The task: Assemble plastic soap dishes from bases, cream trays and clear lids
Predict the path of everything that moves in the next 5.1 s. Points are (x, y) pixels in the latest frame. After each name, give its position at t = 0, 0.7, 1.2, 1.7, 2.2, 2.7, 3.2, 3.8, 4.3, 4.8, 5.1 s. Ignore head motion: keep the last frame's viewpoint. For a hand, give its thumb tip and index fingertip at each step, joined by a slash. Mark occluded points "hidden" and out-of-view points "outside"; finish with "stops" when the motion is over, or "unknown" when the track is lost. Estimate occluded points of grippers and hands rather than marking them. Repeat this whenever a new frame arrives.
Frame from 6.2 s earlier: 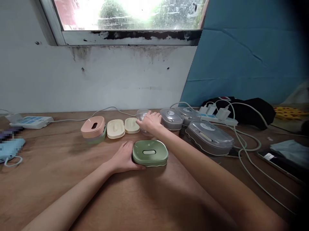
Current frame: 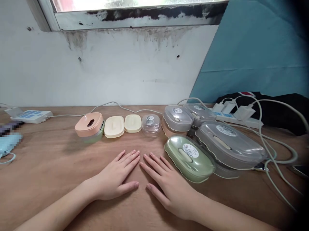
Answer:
cream soap tray: (114, 126) (114, 126) (113, 125) (148, 165) (145, 166) (143, 167) (142, 168) (141, 167) (144, 181) (142, 164) (143, 163)
pink soap dish base: (89, 124) (89, 124) (89, 124) (89, 124) (89, 124) (89, 123) (90, 123) (118, 129) (142, 159) (142, 164) (142, 164)
left hand: (138, 185)/(144, 157) (143, 178)/(144, 155) (122, 135)/(120, 133) (131, 181)/(136, 180) (133, 186)/(140, 151) (95, 129)/(75, 121) (98, 130)/(91, 126) (114, 148)/(113, 132) (129, 180)/(137, 148) (126, 180)/(140, 148) (127, 182)/(138, 146)
right hand: (149, 185)/(140, 163) (147, 184)/(141, 161) (148, 184)/(143, 161) (160, 177)/(151, 153) (153, 181)/(151, 153) (152, 180)/(151, 153) (152, 181)/(149, 156) (153, 181)/(151, 153) (160, 171)/(160, 148) (157, 176)/(160, 176) (155, 178)/(154, 170)

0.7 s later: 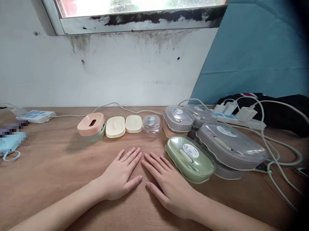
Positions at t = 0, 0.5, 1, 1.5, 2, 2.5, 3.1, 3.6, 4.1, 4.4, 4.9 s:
cream soap tray: (115, 126) (115, 125) (148, 164) (145, 166) (143, 166) (142, 167) (141, 167) (144, 180) (143, 163) (143, 162) (145, 159)
pink soap dish base: (91, 124) (91, 124) (91, 124) (91, 124) (91, 123) (92, 123) (119, 129) (142, 158) (143, 164) (143, 163) (145, 161)
left hand: (143, 178)/(144, 155) (123, 135)/(121, 133) (132, 180)/(136, 179) (134, 185)/(140, 150) (97, 129)/(78, 121) (100, 130)/(92, 126) (115, 147)/(114, 132) (129, 179)/(137, 147) (127, 179)/(141, 148) (127, 181)/(138, 145) (133, 173)/(132, 136)
right hand: (147, 183)/(141, 161) (148, 184)/(144, 161) (160, 177)/(151, 153) (153, 181)/(151, 152) (152, 180)/(151, 153) (152, 181)/(149, 156) (153, 180)/(151, 153) (160, 170)/(160, 148) (157, 176)/(159, 175) (155, 177)/(154, 170) (154, 177)/(152, 159)

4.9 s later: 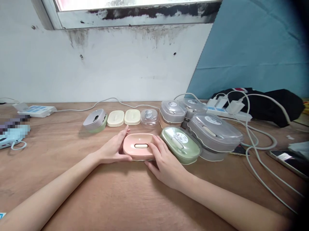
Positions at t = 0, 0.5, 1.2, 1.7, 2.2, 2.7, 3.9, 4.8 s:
clear lid with round sticker: (149, 116) (151, 114) (145, 104) (119, 128) (136, 137) (139, 144) stops
left hand: (131, 157)/(130, 126) (157, 117)/(146, 109) (147, 106)/(140, 103) (114, 127)/(123, 122) (130, 149)/(136, 132) (131, 160)/(145, 141) (135, 162)/(147, 139) (125, 151)/(133, 138)
right hand: (149, 160)/(147, 146) (151, 160)/(149, 142) (151, 160)/(149, 142) (151, 158)/(151, 134) (150, 158)/(157, 130) (149, 160)/(157, 129) (149, 161)/(151, 135) (146, 166)/(146, 142)

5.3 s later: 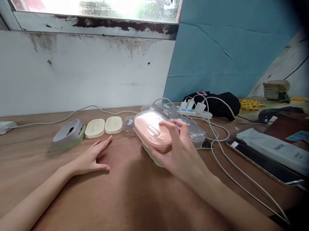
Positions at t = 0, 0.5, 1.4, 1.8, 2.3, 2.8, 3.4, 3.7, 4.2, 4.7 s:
cream soap tray: (153, 130) (162, 137) stops
pink soap dish base: (153, 132) (163, 139) stops
clear lid with round sticker: (153, 126) (164, 134) stops
cream soap tray: (113, 124) (113, 124) (113, 124) (113, 124) (113, 125) (118, 161) (121, 159) stops
grey soap dish base: (69, 132) (69, 132) (69, 132) (69, 132) (69, 132) (69, 132) (69, 132) (69, 132) (75, 130) (78, 125)
left hand: (109, 166)/(111, 137) (109, 166)/(112, 137) (119, 179)/(125, 153) (118, 168)/(123, 149) (118, 135)/(119, 131) (113, 177)/(108, 170) (116, 178)/(119, 144) (106, 157)/(107, 135) (81, 136)/(75, 132) (85, 134)/(79, 128)
right hand: (153, 146)/(158, 127) (138, 167)/(130, 150) (127, 169)/(122, 152) (128, 169)/(123, 152) (128, 169)/(123, 154) (129, 171)/(128, 145) (130, 169)/(131, 147) (130, 169)/(132, 147) (130, 170)/(131, 146) (130, 170)/(129, 145)

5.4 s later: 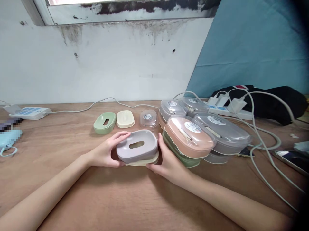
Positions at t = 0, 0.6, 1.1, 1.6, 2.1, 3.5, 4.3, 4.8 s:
cream soap tray: (142, 161) (139, 150) (140, 149) (141, 149) (141, 148) (139, 148) stops
clear lid with round sticker: (148, 118) (148, 118) (148, 118) (151, 115) (143, 113) (116, 124) (136, 144) (137, 146)
left hand: (122, 161)/(134, 134) (128, 168)/(140, 141) (130, 167)/(132, 131) (161, 124)/(146, 111) (152, 119)/(140, 109) (121, 132)/(116, 118) (131, 160)/(137, 139) (130, 162)/(141, 142)
right hand: (148, 163)/(156, 130) (147, 168)/(147, 143) (148, 163)/(149, 143) (149, 163)/(150, 143) (149, 163)/(150, 143) (149, 162)/(152, 135) stops

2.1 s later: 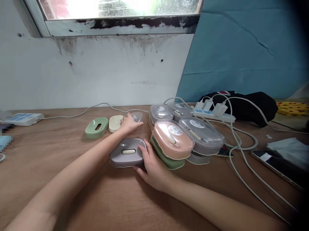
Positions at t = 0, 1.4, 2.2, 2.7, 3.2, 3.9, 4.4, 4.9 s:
cream soap tray: (128, 151) (128, 152) (126, 152) (126, 152) (125, 152) (133, 161) (133, 143) (137, 133)
grey soap dish base: (128, 153) (126, 153) (125, 154) (125, 154) (124, 155) (131, 163) (132, 144) (139, 124)
clear lid with round sticker: (134, 117) (106, 129) (124, 147) (124, 149) (124, 149) (131, 157) (132, 139) (139, 120)
clear lid with round sticker: hidden (135, 125) (135, 125) (135, 125) (135, 125) (139, 122) (105, 133) (105, 148)
left hand: (142, 123)/(131, 114) (110, 136)/(107, 123) (119, 163)/(124, 143) (118, 165)/(128, 145) (117, 166)/(128, 146) (146, 131)/(138, 116) (109, 140)/(103, 121) (107, 156)/(105, 139)
right hand: (137, 166)/(139, 146) (137, 165)/(140, 138) (136, 166)/(142, 137) (136, 165)/(140, 138) (134, 167)/(130, 143) (140, 184)/(129, 163) (129, 155)/(128, 140) (136, 128)/(137, 121)

